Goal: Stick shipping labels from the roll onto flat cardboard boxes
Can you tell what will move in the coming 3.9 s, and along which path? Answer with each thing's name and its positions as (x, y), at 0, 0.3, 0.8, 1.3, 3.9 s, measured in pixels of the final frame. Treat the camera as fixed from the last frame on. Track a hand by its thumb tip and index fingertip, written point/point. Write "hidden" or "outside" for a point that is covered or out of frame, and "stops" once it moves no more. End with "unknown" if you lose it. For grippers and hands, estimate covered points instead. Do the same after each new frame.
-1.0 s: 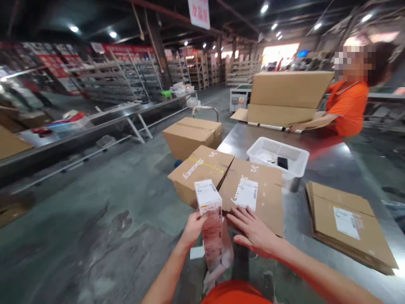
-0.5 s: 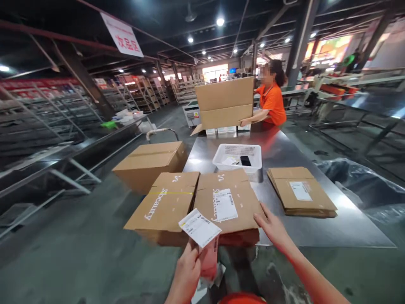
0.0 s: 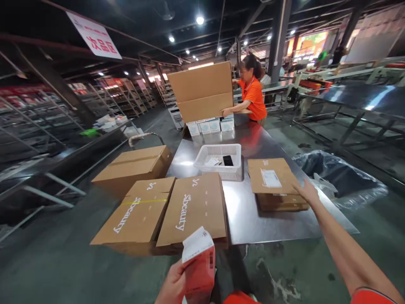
strip of shipping labels: (199, 263) (209, 254) (188, 255) (172, 253) hidden
flat cardboard box: (195, 209) (195, 209) (195, 209) (195, 209) (211, 174)
left hand: (200, 263)/(207, 259) (207, 278)/(218, 275) (185, 239)/(185, 251) (168, 252)/(168, 236) unknown
right hand: (289, 177)/(292, 173) (209, 221)/(202, 217) (188, 214)/(194, 217) (170, 241)/(184, 245) (238, 201)/(229, 189)

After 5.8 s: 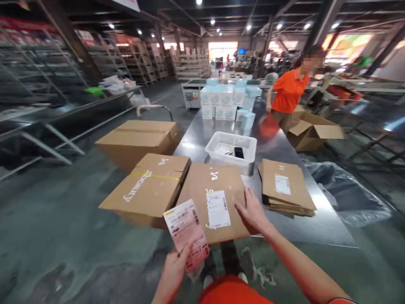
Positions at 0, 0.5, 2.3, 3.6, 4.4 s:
strip of shipping labels: (187, 235) (235, 252) (233, 239) (187, 228) (226, 235)
flat cardboard box: hidden (218, 199) hidden (279, 181) hidden
white shipping label: hidden hidden (234, 222) (207, 195) hidden
left hand: (198, 239)/(201, 241) (244, 249)/(243, 255) (236, 241)/(238, 247) (183, 233)/(190, 230) (230, 237)/(232, 240)

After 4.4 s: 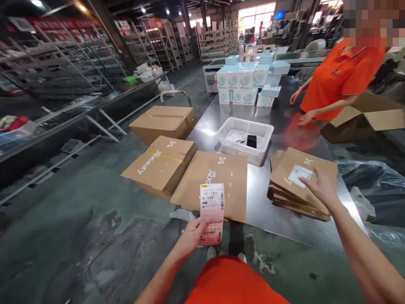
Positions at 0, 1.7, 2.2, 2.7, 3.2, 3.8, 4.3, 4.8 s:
strip of shipping labels: (211, 214) (178, 204) (216, 212) (203, 234) (216, 229) (190, 220) (184, 232) (189, 219)
flat cardboard box: (213, 182) (213, 182) (257, 193) (279, 194) (277, 191) stops
white shipping label: (212, 199) (204, 194) (254, 197) (274, 200) (273, 193) stops
white shipping label: hidden hidden (221, 199) (205, 221) (218, 217) (192, 215) (203, 177) (201, 174)
left hand: (212, 216)/(218, 220) (174, 205)/(178, 205) (206, 220)/(212, 223) (200, 242)/(202, 249) (210, 237)/(211, 241) (188, 209)/(182, 217) (179, 232)/(181, 237) (180, 217)/(184, 219)

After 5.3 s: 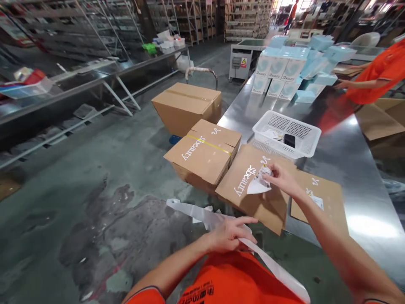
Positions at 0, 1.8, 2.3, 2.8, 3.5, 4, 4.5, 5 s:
strip of shipping labels: (259, 253) hidden (242, 225) (286, 234) (293, 249) (270, 227) (248, 213) (294, 234)
flat cardboard box: (256, 186) (259, 181) (266, 183) (316, 186) (327, 209) (327, 209) (327, 209) hidden
flat cardboard box: hidden hidden hidden (282, 191) (282, 191) (282, 191) (282, 191) (334, 207)
white shipping label: (260, 182) (254, 182) (260, 184) (314, 188) (325, 211) (325, 211) (325, 211) hidden
white shipping label: hidden hidden hidden hidden (289, 231) (265, 187) (263, 187) (330, 209)
right hand: (263, 176)/(267, 173) (289, 194)/(287, 190) (295, 198)/(293, 201) (366, 218)/(360, 207) (301, 229)/(291, 231) (268, 185)/(268, 179) (254, 206)/(250, 192) (347, 215)/(347, 210)

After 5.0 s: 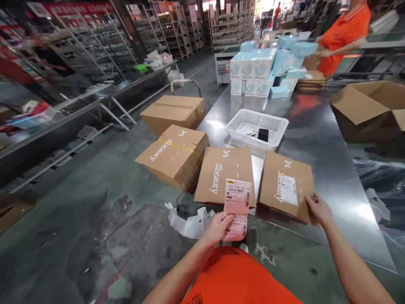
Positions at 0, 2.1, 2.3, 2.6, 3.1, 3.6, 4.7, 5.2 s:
strip of shipping labels: (237, 209) hidden (227, 213) (224, 209) (196, 198) (233, 207) hidden (200, 185)
flat cardboard box: (286, 186) hidden (272, 189) (272, 189) (272, 189) hidden hidden hidden
flat cardboard box: (225, 175) (225, 175) (225, 175) (225, 175) (225, 175) (284, 183) (285, 188) hidden
white shipping label: (288, 189) hidden hidden (279, 189) (279, 189) hidden hidden hidden
white shipping label: (238, 197) hidden hidden (222, 203) (220, 174) (284, 185) (281, 188) hidden
white shipping label: hidden hidden hidden hidden (188, 185) (230, 190) (222, 180) (214, 169)

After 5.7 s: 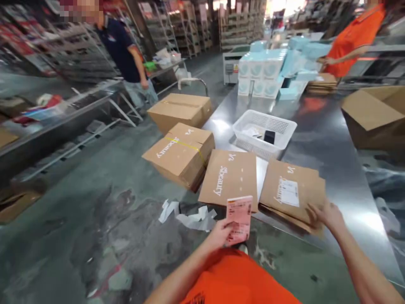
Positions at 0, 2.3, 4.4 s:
strip of shipping labels: (238, 220) (235, 218) (274, 199)
left hand: (241, 222)/(243, 223) (235, 221)/(231, 205) (274, 191)/(275, 195)

